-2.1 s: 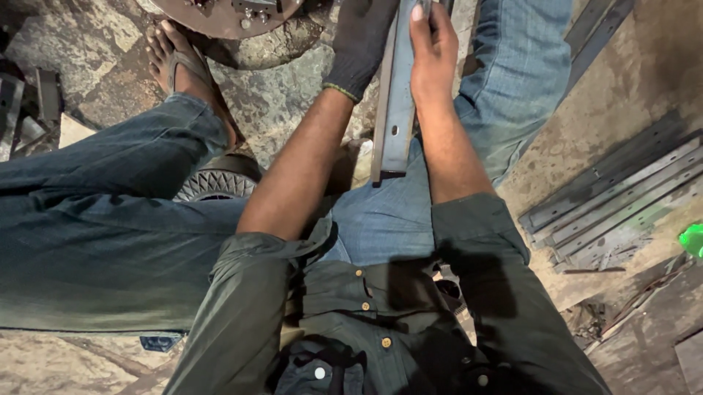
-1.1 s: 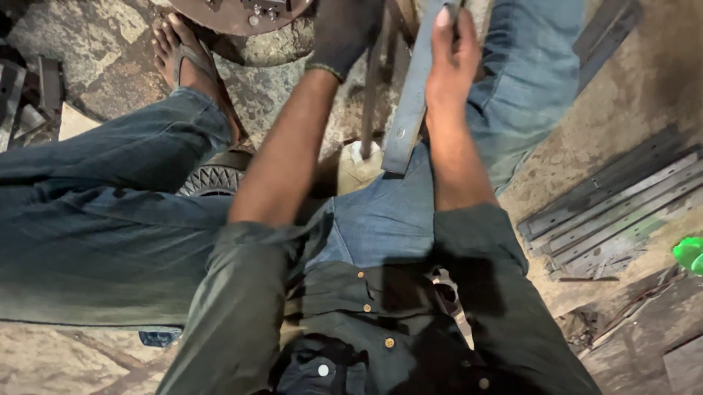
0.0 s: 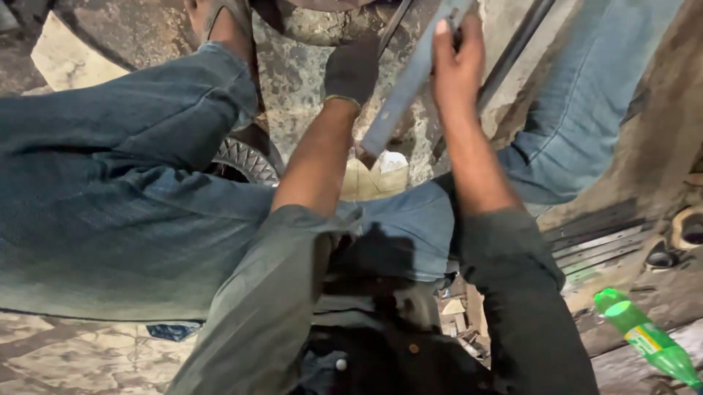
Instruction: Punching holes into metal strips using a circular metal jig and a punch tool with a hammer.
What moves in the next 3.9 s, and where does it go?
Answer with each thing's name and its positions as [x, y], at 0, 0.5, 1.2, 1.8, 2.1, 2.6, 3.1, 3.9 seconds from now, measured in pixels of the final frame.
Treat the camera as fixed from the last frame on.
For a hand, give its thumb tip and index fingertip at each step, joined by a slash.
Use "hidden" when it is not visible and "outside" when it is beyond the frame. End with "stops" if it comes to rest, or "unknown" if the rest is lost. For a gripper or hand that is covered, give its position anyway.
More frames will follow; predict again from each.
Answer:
flat slotted steel strip: [423, 57] [353, 24] [339, 14] [338, 16] [337, 14] [347, 11] [337, 16] [345, 13]
steel-handled hammer with blue head: [518, 46] [518, 46] [506, 51] [468, 42] [426, 47] [418, 44] [432, 46] [416, 27]
left hand: [373, 56]/[375, 45] [371, 45]/[347, 35] [338, 49]/[337, 53] [340, 36]/[332, 43] [338, 41]/[332, 47] [340, 57]/[335, 56] [336, 40]/[336, 52] [339, 53]/[335, 55]
right hand: [443, 26]/[445, 27] [384, 2]/[395, 4] [516, 15]/[505, 27] [444, 54]/[472, 31] [415, 77]/[429, 71] [414, 65]/[437, 49] [425, 57]/[451, 43] [412, 57]/[439, 42]

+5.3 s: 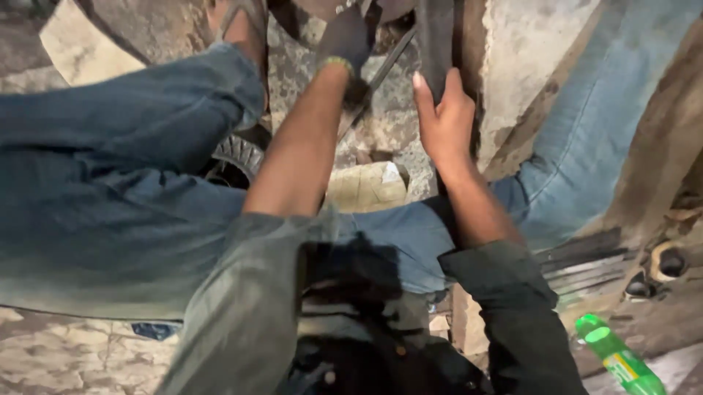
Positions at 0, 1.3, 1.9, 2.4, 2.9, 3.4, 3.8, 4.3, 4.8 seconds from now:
flat slotted steel strip: [365, 7] [352, 8] [368, 10] [358, 3] outside outside outside [446, 49] [480, 114]
narrow dark steel straightedge bar: [384, 70] [384, 70] [384, 70] [384, 70] [384, 70] [384, 70] [384, 70] [384, 70] [411, 47]
steel-handled hammer with blue head: [435, 44] [421, 31] [447, 14] [431, 8] [466, 5] [486, 29] [507, 24] [515, 54] [515, 54]
left hand: [363, 22]/[353, 27] [346, 92]/[337, 81] [342, 70]/[336, 77] [353, 55]/[344, 63] [353, 48]/[349, 60] [353, 46]/[339, 55] [374, 40]/[351, 44] [435, 70]/[423, 69] [375, 84]/[368, 76]
right hand: [417, 77]/[436, 74] [409, 69]/[433, 71] [429, 48]/[445, 46] [418, 27]/[441, 23] [439, 19]/[452, 21] [467, 38]/[471, 52] [487, 34]/[514, 25] [465, 9]/[459, 12] [500, 93]/[503, 76]

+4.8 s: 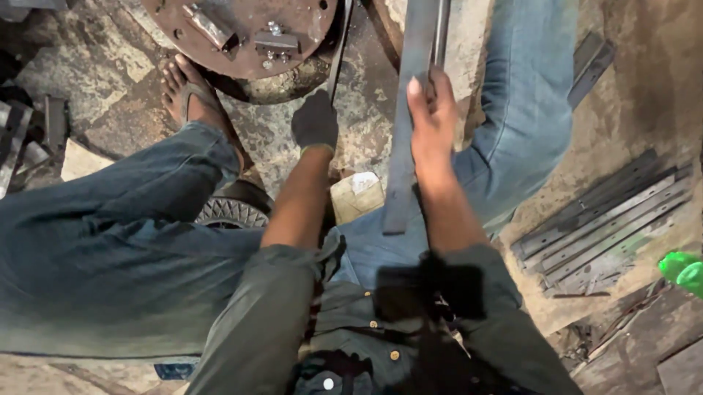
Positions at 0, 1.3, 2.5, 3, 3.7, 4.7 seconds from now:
narrow dark steel straightedge bar: [336, 68] [394, 117] [398, 118] [394, 117] [386, 118] [396, 119]
left hand: [331, 107]/[323, 101] [397, 37]/[401, 22] [406, 44]/[407, 26] [398, 41]/[397, 21] [387, 35]/[388, 22] [401, 47]/[400, 25]
right hand: [415, 81]/[418, 64] [415, 60]/[431, 30] [425, 55]/[439, 25] [451, 55]/[449, 30] [416, 67]/[417, 62] [418, 60]/[417, 51]

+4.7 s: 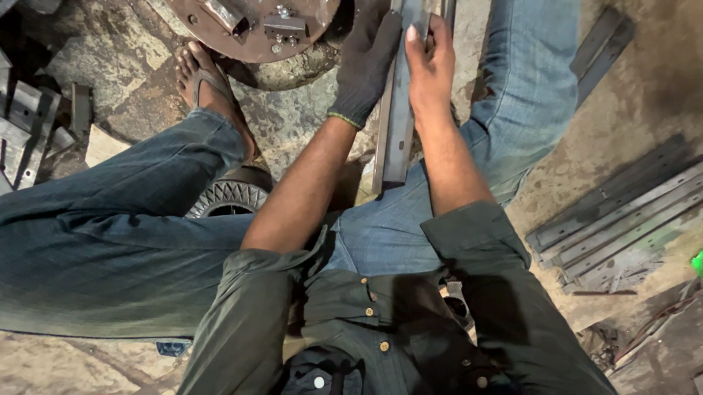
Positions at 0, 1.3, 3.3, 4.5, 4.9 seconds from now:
flat slotted steel strip: [403, 79] [404, 102] [396, 78] [305, 52] [294, 45]
narrow dark steel straightedge bar: [387, 93] [387, 112] [350, 88] [326, 88] [326, 88]
left hand: [394, 21]/outside [391, 43]/[380, 45] [346, 78]/[334, 77] [312, 51]/[301, 55] [301, 46]/[287, 42]
right hand: [413, 34]/[413, 26] [411, 42]/[415, 39] [421, 32]/[431, 15] [407, 9]/outside [450, 23]/[492, 5]

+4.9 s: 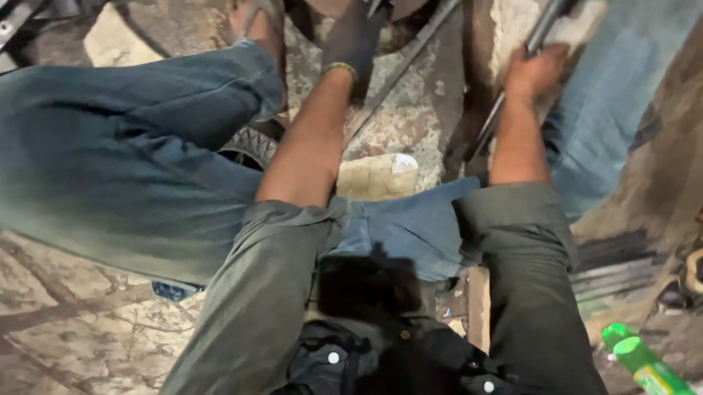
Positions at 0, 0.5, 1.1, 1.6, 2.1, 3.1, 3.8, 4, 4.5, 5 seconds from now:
flat slotted steel strip: [375, 7] outside [372, 4] [370, 7] outside outside outside outside outside outside
steel-handled hammer with blue head: [532, 46] [514, 57] [444, 16] [511, 48] [461, 35] [427, 18] [452, 4] outside outside outside
left hand: [383, 9]/[366, 1] [380, 4]/[360, 10] [380, 10]/outside [370, 20]/[358, 29] [375, 29]/[363, 40] [380, 17]/[369, 15] [375, 40]/[367, 52] [377, 37]/[367, 48] [377, 38]/[363, 48] [413, 44]/[404, 56]
right hand: [520, 43]/[567, 41] [539, 18]/[512, 40] [435, 44]/[470, 19] [469, 59]/[475, 68] [440, 54]/[469, 44] [425, 48]/[452, 35] [436, 39]/[461, 34] [453, 1]/[473, 0] [489, 18]/[522, 19] [499, 3]/outside

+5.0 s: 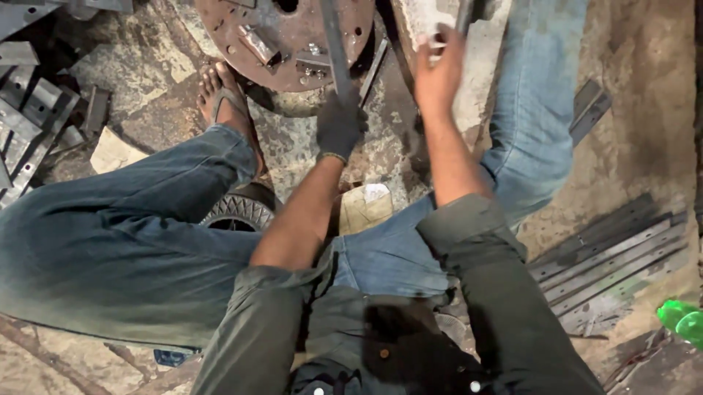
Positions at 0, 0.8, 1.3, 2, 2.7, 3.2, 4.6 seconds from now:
flat slotted steel strip: [335, 46] [467, 83] [453, 98] [421, 97] [412, 114] [418, 112] [432, 104]
narrow dark steel straightedge bar: [368, 83] [361, 93] [385, 77] [399, 109] [397, 125] [402, 121] [410, 113]
left hand: [357, 91]/[352, 102] [358, 131]/[345, 121] [377, 116]/[369, 107] [409, 29]/[411, 17] [405, 47]/[406, 50] [413, 53]/[406, 50] [427, 32]/[422, 27]
right hand: [423, 43]/[440, 26] [469, 85]/[470, 68] [462, 82]/[458, 74] [424, 74]/[421, 61] [421, 71]/[418, 61] [430, 65]/[431, 53] [448, 50]/[447, 52]

